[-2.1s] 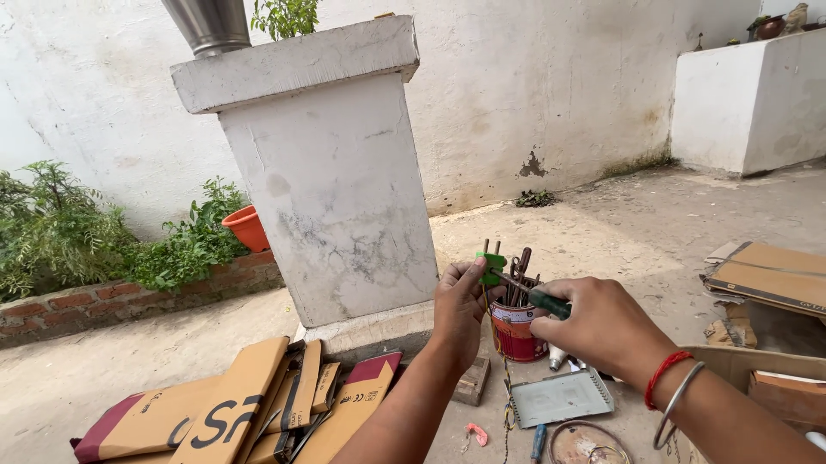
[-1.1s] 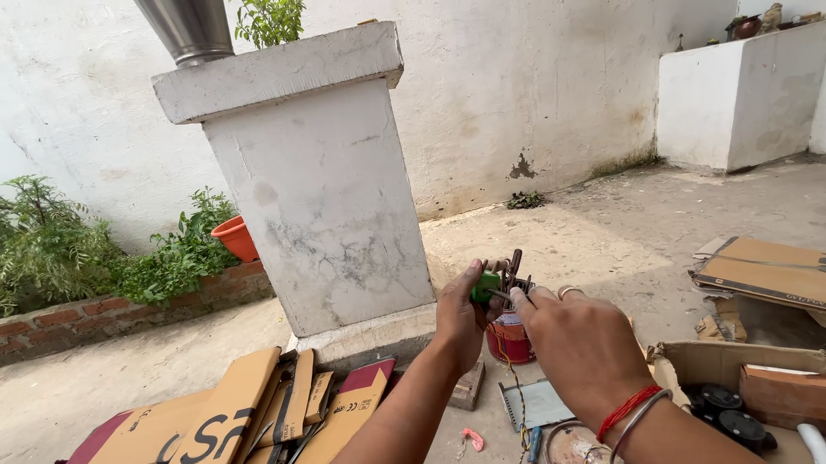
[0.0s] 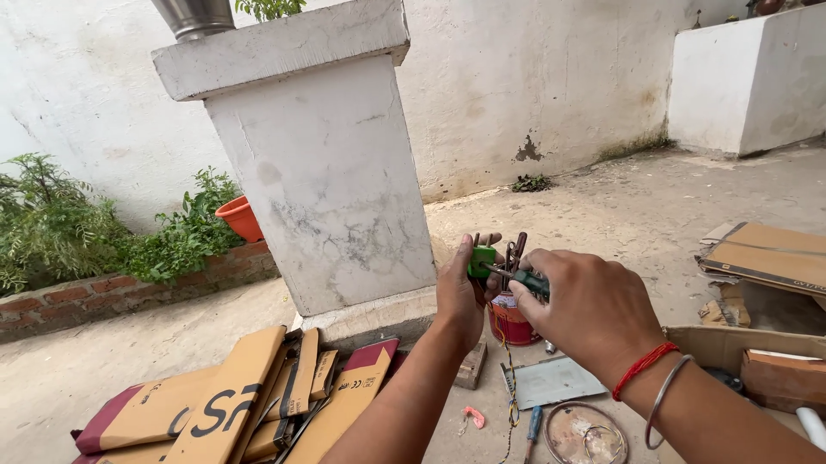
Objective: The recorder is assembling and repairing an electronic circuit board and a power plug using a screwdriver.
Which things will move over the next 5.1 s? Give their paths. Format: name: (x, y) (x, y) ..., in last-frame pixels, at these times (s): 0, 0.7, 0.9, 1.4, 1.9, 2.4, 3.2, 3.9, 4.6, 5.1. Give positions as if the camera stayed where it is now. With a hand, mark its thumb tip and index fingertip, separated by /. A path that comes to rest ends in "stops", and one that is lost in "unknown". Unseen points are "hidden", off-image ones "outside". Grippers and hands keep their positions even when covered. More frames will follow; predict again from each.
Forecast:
green two-pin power plug with wire: (481, 262) (480, 267) (480, 267) (482, 267) (477, 275) (465, 266) (474, 265) (485, 267) (492, 279) (482, 275)
green-handled screwdriver: (527, 281) (518, 287) (518, 291) (513, 291) (494, 288) (526, 267) (527, 290) (533, 292) (525, 293) (522, 290)
left hand: (464, 237)/(495, 236) (464, 244)/(493, 247) (466, 244)/(495, 245) (467, 246)/(496, 247) (457, 246)/(490, 257) (443, 240)/(476, 249) (456, 239)/(488, 251) (469, 244)/(504, 252) (474, 256)/(504, 271) (464, 251)/(497, 265)
right hand: (518, 293)/(537, 281) (519, 297)/(511, 276) (516, 304)/(516, 280) (520, 315)/(509, 299) (511, 314)/(507, 309) (521, 283)/(527, 259) (523, 282)/(520, 293) (528, 283)/(516, 281) (528, 307)/(510, 293) (517, 290)/(518, 280)

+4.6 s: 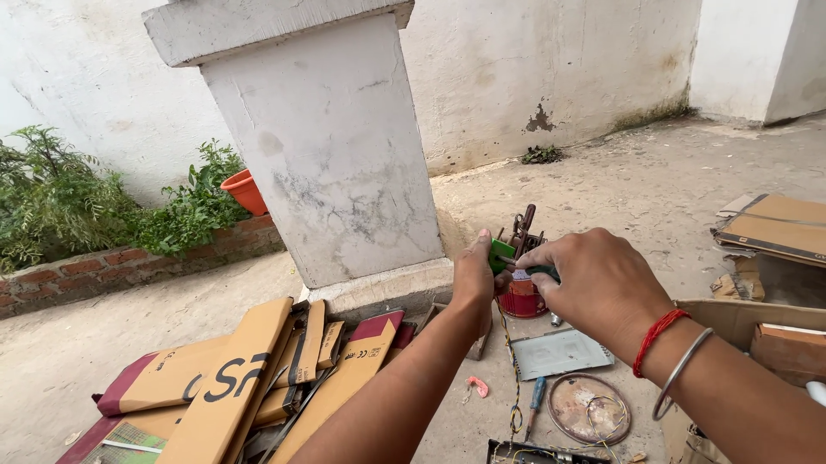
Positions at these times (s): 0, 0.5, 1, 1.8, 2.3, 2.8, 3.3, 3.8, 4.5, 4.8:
green two-pin power plug with wire: (501, 255) (491, 252) (493, 252) (490, 251) (485, 247) stops
green-handled screwdriver: (536, 269) (532, 266) (520, 259) (520, 274) (513, 268) (519, 263) (508, 261) (512, 259) (521, 283) (527, 273)
left hand: (483, 232)/(513, 247) (472, 227)/(506, 240) (473, 227)/(500, 245) (476, 222)/(506, 239) (466, 222)/(502, 235) (468, 220)/(502, 239) (459, 217)/(495, 233) (461, 218)/(496, 233) (463, 218)/(492, 227) (462, 220)/(495, 226)
right hand: (538, 284)/(520, 269) (526, 266)/(528, 255) (523, 274)/(518, 252) (520, 287)/(545, 298) (529, 286)/(534, 288) (535, 275)/(540, 268) (514, 270)/(517, 259) (524, 270)/(519, 252) (518, 270)/(525, 283) (539, 283)/(541, 263)

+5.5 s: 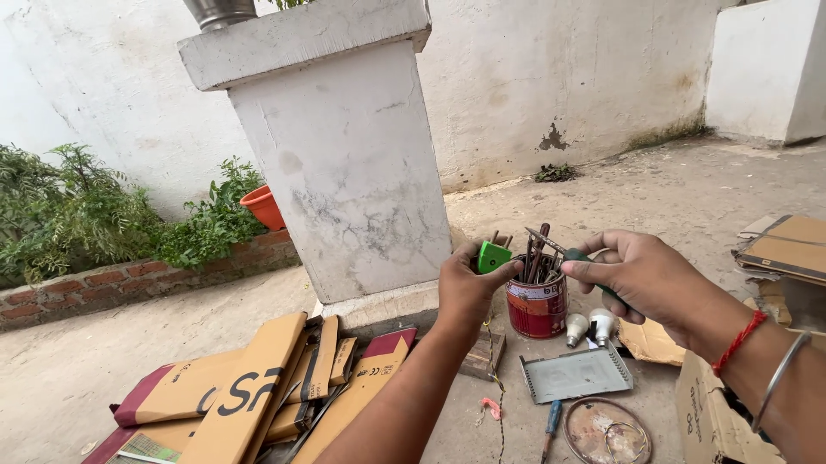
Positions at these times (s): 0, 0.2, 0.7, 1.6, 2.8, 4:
green two-pin power plug with wire: (493, 258) (488, 256) (505, 241) (505, 236) (508, 237) (499, 230)
green-handled screwdriver: (574, 256) (561, 264) (563, 263) (560, 266) (560, 265) (553, 252)
left hand: (517, 264)/(501, 238) (513, 252)/(507, 238) (507, 245)/(505, 225) (499, 245)/(495, 228) (514, 253)/(507, 239) (500, 235)/(498, 231)
right hand: (563, 263)/(572, 266) (553, 280)/(562, 274) (553, 283)/(572, 269) (555, 284)/(571, 271) (562, 283)/(570, 263) (564, 268)/(571, 244)

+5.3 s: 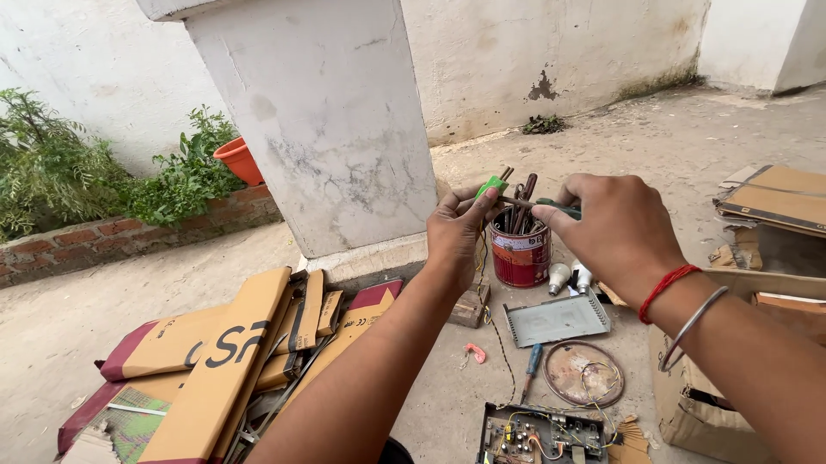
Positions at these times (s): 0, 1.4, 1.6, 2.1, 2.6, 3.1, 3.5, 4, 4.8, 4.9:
green two-pin power plug with wire: (490, 191) (486, 192) (482, 193) (476, 185) (474, 183) (471, 183) (475, 185) (460, 181) (464, 179) (454, 182)
green-handled screwdriver: (545, 206) (534, 212) (528, 212) (524, 213) (540, 224) (523, 203) (527, 231) (532, 200) (538, 204) (549, 183)
left hand: (492, 190)/(488, 183) (483, 184)/(479, 191) (478, 189)/(473, 193) (468, 179)/(470, 187) (465, 180)/(466, 182) (464, 178)/(467, 182) (467, 179)/(471, 180) (444, 172)/(463, 175) (460, 175)/(455, 171) (455, 174)/(445, 163)
right hand: (539, 214)/(569, 217) (542, 226)/(546, 206) (525, 228)/(536, 208) (525, 235)/(533, 200) (529, 220)/(538, 232) (525, 220)/(536, 197) (522, 210)/(526, 239) (526, 222)/(544, 199) (533, 219)/(554, 201) (533, 202)/(566, 220)

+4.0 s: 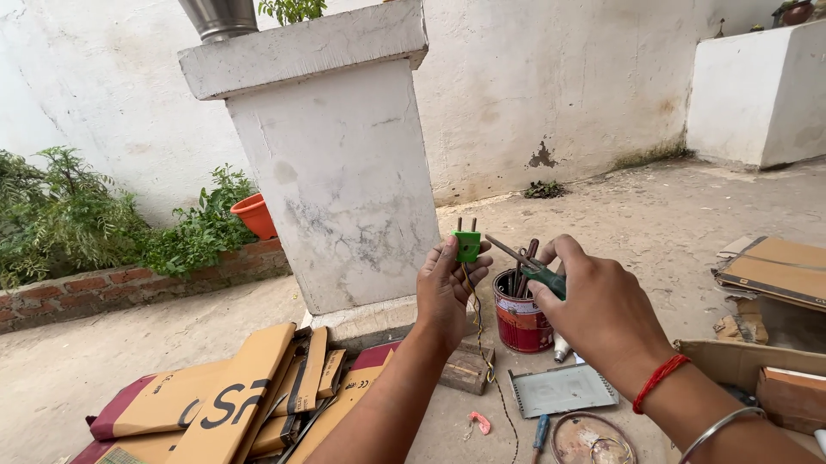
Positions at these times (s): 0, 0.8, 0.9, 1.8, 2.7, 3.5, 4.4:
green two-pin power plug with wire: (467, 246) (471, 245) (461, 247) (508, 250) (510, 252) (507, 252) (486, 246)
green-handled screwdriver: (536, 269) (542, 274) (552, 254) (553, 254) (574, 240) (550, 251) (542, 264)
left hand: (452, 238)/(470, 241) (467, 241)/(462, 236) (462, 240)/(453, 228) (484, 236)/(542, 241) (484, 248)/(532, 252) (481, 238)/(501, 242) (462, 236)/(486, 241)
right hand: (530, 290)/(548, 268) (537, 288)/(557, 272) (537, 272)/(569, 289) (517, 279)/(534, 261) (527, 268)/(562, 282) (519, 269)/(543, 258) (535, 271)/(533, 261)

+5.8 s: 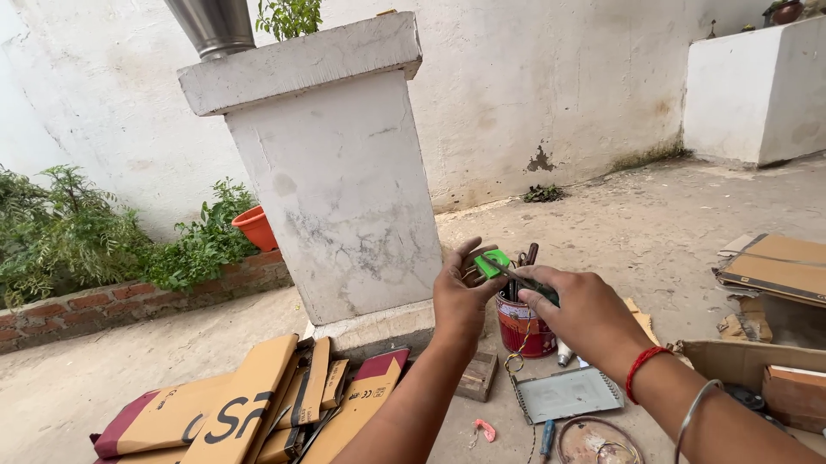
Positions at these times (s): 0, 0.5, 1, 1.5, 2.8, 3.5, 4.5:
green two-pin power plug with wire: (492, 263) (500, 267) (496, 278) (496, 293) (504, 273) (482, 270) (485, 265)
green-handled screwdriver: (533, 286) (541, 285) (541, 299) (556, 302) (561, 276) (542, 293) (535, 278)
left hand: (502, 276)/(480, 242) (509, 285)/(480, 246) (506, 293)/(478, 253) (518, 305)/(488, 274) (485, 261)/(499, 271) (460, 252)/(474, 261) (467, 249)/(490, 239)
right hand: (521, 282)/(522, 261) (531, 287)/(530, 267) (532, 301)/(530, 283) (554, 305)/(547, 278) (553, 293)/(564, 278) (535, 309)/(546, 292) (529, 294)/(534, 270)

